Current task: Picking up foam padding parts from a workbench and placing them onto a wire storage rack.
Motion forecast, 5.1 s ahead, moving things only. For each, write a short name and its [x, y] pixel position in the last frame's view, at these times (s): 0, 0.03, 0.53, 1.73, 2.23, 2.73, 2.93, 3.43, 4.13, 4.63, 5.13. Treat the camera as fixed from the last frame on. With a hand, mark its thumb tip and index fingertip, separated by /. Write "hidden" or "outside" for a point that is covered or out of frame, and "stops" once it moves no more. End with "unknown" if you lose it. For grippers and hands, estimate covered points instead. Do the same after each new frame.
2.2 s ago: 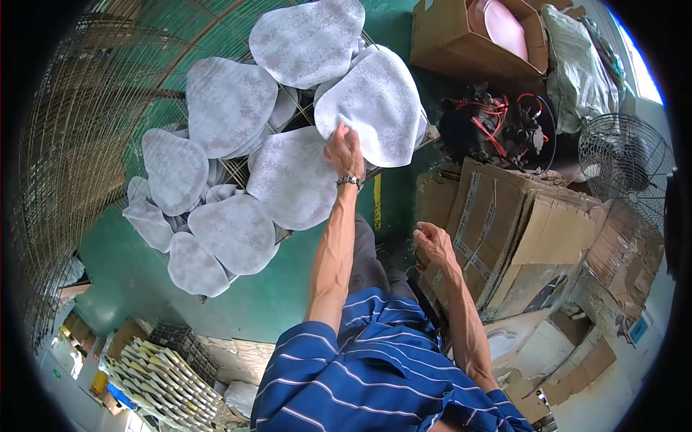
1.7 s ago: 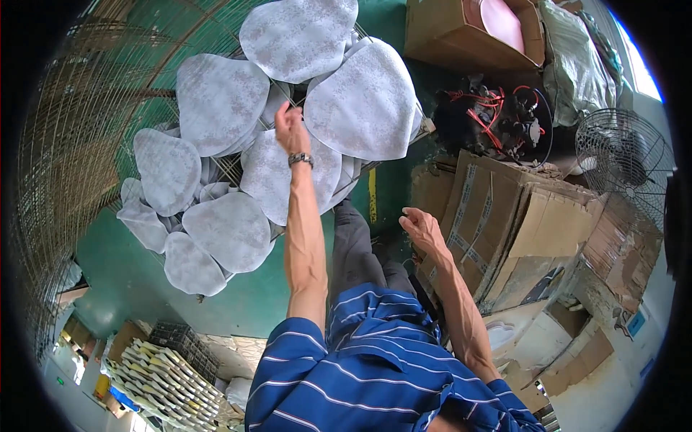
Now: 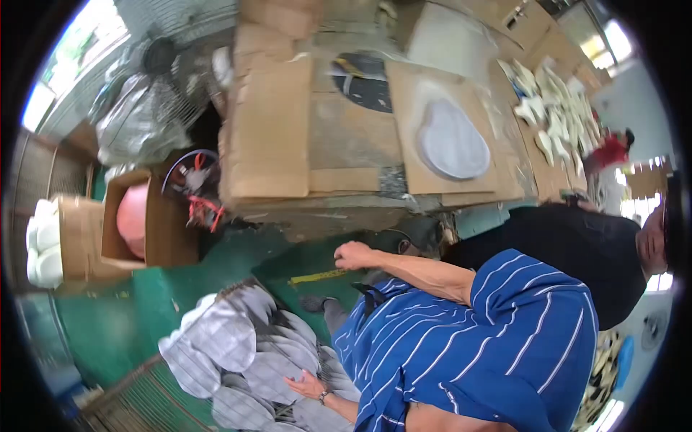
grey saddle-shaped foam pad: [453, 141] [453, 141] [453, 141] [414, 88] [277, 252] [169, 352] [170, 366] [188, 371] stops
left hand: [299, 371]/[281, 377] [298, 368]/[281, 372] [341, 233]/[333, 223] [443, 123]/[417, 103] [261, 285]/[250, 272] [165, 368]/[161, 363] [177, 387]/[174, 384] [217, 380]/[223, 388] [264, 309]/[256, 306] [281, 251]/[276, 244] [298, 237]/[295, 230]
right hand: [340, 263]/[340, 260] [347, 253]/[347, 252] [436, 162]/[444, 151] [412, 77]/[422, 78] [212, 270]/[230, 247] [150, 309]/[159, 301] [207, 304]/[215, 300] [295, 301]/[299, 290] [349, 252]/[349, 244] [373, 236]/[373, 232] [381, 245]/[384, 244]

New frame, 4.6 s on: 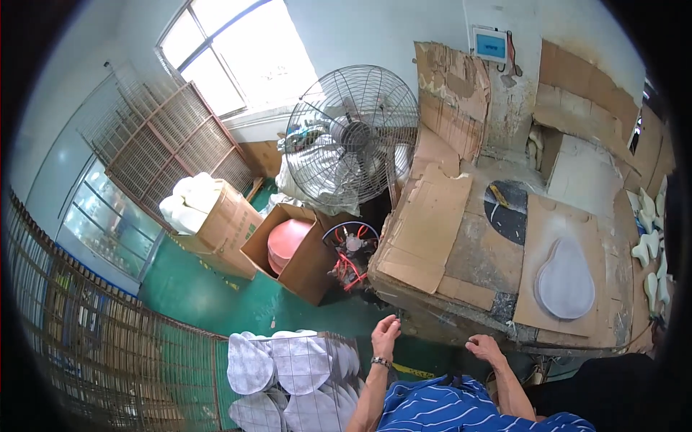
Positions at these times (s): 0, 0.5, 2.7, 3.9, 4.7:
grey saddle-shaped foam pad: [566, 281] [566, 281] [576, 274] [523, 262] [264, 386]
left hand: [395, 322]/[394, 316] [413, 319]/[413, 314] [539, 307]/[547, 299] [527, 286]/[517, 269] [265, 395]/[257, 387]
right hand: [468, 345]/[471, 342] [471, 354]/[475, 355] [555, 291]/[555, 295] [515, 245]/[518, 246] [324, 331]/[342, 330]

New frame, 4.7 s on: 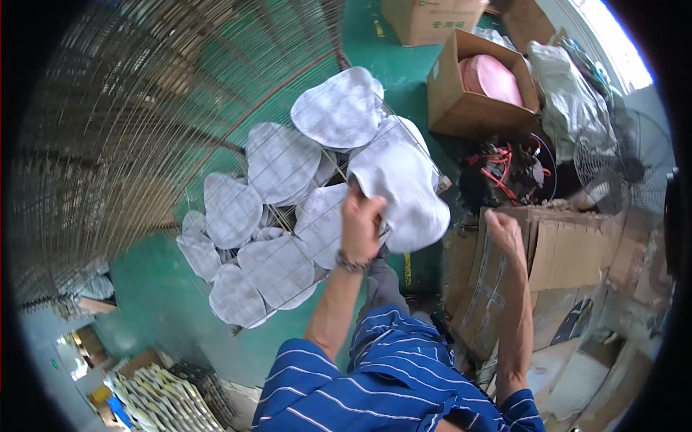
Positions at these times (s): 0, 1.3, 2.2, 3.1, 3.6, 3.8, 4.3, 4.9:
grey saddle-shaped foam pad: [402, 194] [277, 158] stops
grey saddle-shaped foam pad: [517, 390] [517, 390] [517, 390] [517, 390] [517, 390] [517, 390] [518, 393] [555, 410]
left hand: [382, 200]/[376, 172] [281, 187]/[269, 187] [285, 185]/[275, 183] [474, 295]/[476, 288] [497, 346]/[498, 340] [497, 359]/[498, 356] [505, 380]/[507, 385] [525, 406]/[538, 394]
right hand: [491, 212]/[492, 226] [445, 272]/[447, 271] [452, 311]/[453, 307] [474, 356]/[472, 353] [498, 376]/[496, 376] [508, 380]/[510, 383] [512, 385]/[510, 386] [568, 408]/[566, 406]

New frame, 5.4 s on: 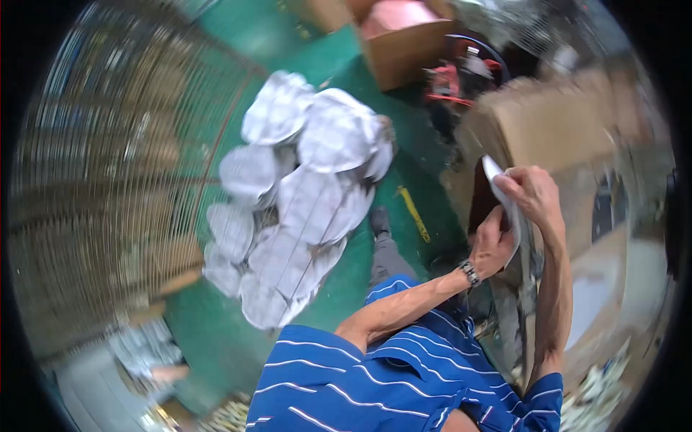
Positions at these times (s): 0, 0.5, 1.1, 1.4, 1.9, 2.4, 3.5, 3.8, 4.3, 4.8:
grey saddle-shaped foam pad: [497, 207] [252, 202] [225, 225] stops
left hand: [507, 228]/[508, 208] [243, 221]/[239, 211] [230, 243]/[230, 243] [234, 247]/[223, 249] [228, 250]/[230, 248] [232, 228]/[246, 183] [405, 227]/[406, 218] [405, 231]/[403, 223] [481, 244]/[480, 236] [547, 302]/[554, 304]
right hand: [498, 175]/[513, 181] [292, 129]/[313, 147] [361, 193]/[373, 201] [364, 199]/[376, 203] [368, 208]/[379, 209] [390, 219]/[397, 219] [481, 275]/[477, 273] [499, 283]/[496, 281] [555, 295]/[560, 300] [556, 298]/[559, 299]

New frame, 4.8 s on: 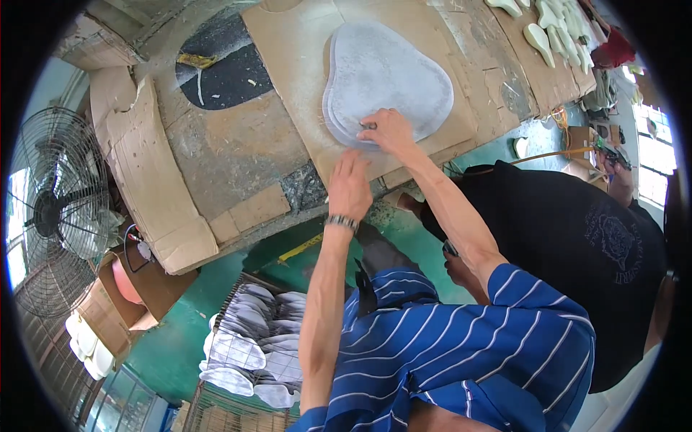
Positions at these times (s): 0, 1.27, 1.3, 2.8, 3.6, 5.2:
grey saddle-shaped foam pad: [387, 83] [200, 231] [195, 254] [314, 422] [367, 431] [364, 404]
left hand: [361, 178]/[364, 163] [304, 220]/[206, 210] [288, 238]/[200, 229] [315, 423]/[305, 418] outside [371, 393]/[375, 398]
right hand: [364, 136]/[366, 126] [127, 245]/[144, 213] [129, 267]/[142, 234] [266, 421]/[271, 404] [294, 340]/[295, 329] [285, 394]/[288, 378]

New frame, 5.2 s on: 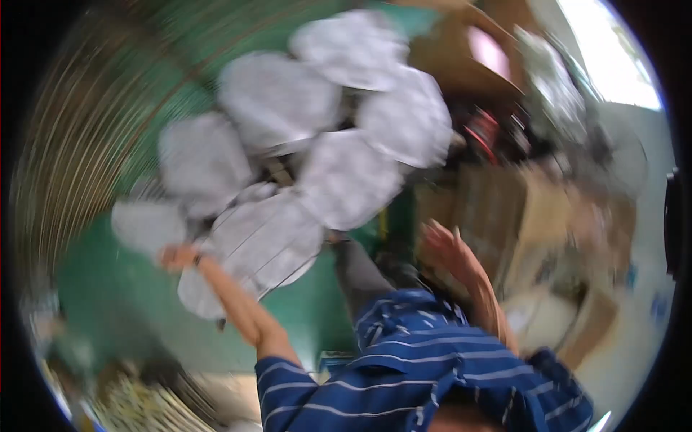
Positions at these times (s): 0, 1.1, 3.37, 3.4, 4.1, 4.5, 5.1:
left hand: [176, 247]/[163, 250] [432, 213]/[424, 201] [416, 219]/[403, 212] [416, 219]/[404, 212] [447, 226]/[439, 217] [491, 280]/[488, 272] [501, 314]/[504, 314]
right hand: [456, 238]/[434, 230] [491, 291]/[488, 285] [480, 282]/[476, 282] [480, 283]/[476, 282] [490, 308]/[485, 306] [500, 322]/[498, 327] [497, 321]/[499, 324]

